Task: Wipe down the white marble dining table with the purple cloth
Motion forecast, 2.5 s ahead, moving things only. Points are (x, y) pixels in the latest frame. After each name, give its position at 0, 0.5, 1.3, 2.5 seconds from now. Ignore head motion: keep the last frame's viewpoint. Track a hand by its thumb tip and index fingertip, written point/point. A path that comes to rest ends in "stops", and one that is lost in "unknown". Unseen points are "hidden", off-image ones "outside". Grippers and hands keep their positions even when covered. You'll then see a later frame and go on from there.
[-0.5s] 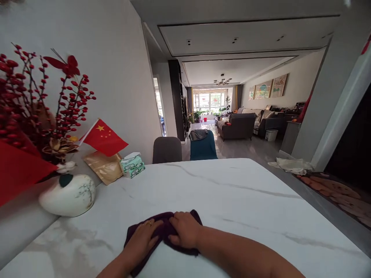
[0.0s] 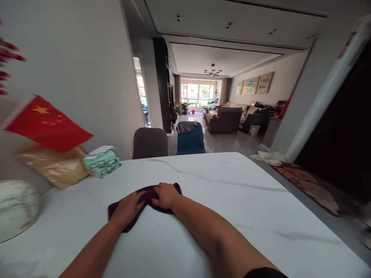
purple cloth: (147, 198) (148, 208) outside (172, 275)
right hand: (150, 203)/(154, 193) (149, 219)/(155, 205) outside outside/(178, 265)

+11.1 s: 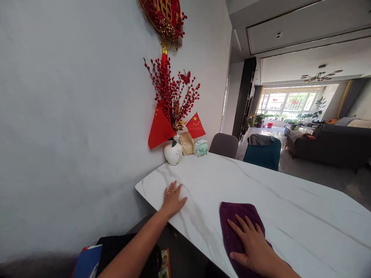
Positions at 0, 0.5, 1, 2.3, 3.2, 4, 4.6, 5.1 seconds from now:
purple cloth: (243, 234) (229, 218) (173, 194) (249, 216) (188, 204) (182, 199) (184, 186) (178, 206)
left hand: (184, 198)/(181, 185) (156, 182)/(150, 179) (152, 181)/(151, 179) (154, 184)/(150, 182) stops
right hand: (234, 257)/(230, 221) (233, 239)/(221, 219) (164, 197)/(164, 187) (244, 211)/(240, 201) (174, 196)/(172, 190) (169, 186)/(170, 187) (175, 176)/(175, 175) (163, 195)/(163, 194)

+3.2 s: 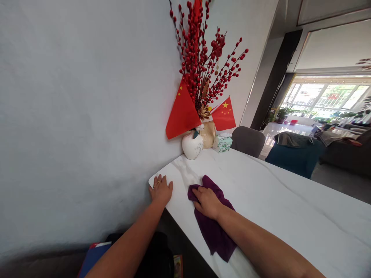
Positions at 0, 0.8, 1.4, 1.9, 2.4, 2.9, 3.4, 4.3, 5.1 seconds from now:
purple cloth: (213, 217) (204, 207) (204, 187) (199, 215) (208, 191) (206, 202) (207, 201) (233, 214) (228, 218)
right hand: (195, 203)/(192, 193) (188, 187)/(189, 188) (194, 173)/(194, 172) (180, 198)/(181, 195) (197, 175)/(197, 175) (193, 184)/(192, 184) (192, 184)/(191, 185) (213, 194)/(210, 194) (207, 198)/(204, 197)

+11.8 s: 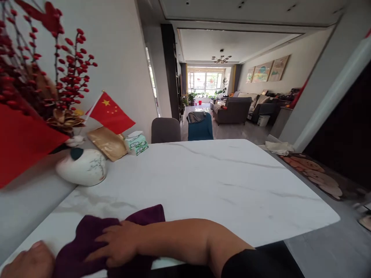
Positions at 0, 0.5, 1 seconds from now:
purple cloth: (110, 241) (248, 204) (306, 193)
right hand: (103, 260)/(87, 259) (246, 209)/(233, 198) (295, 183)/(290, 174)

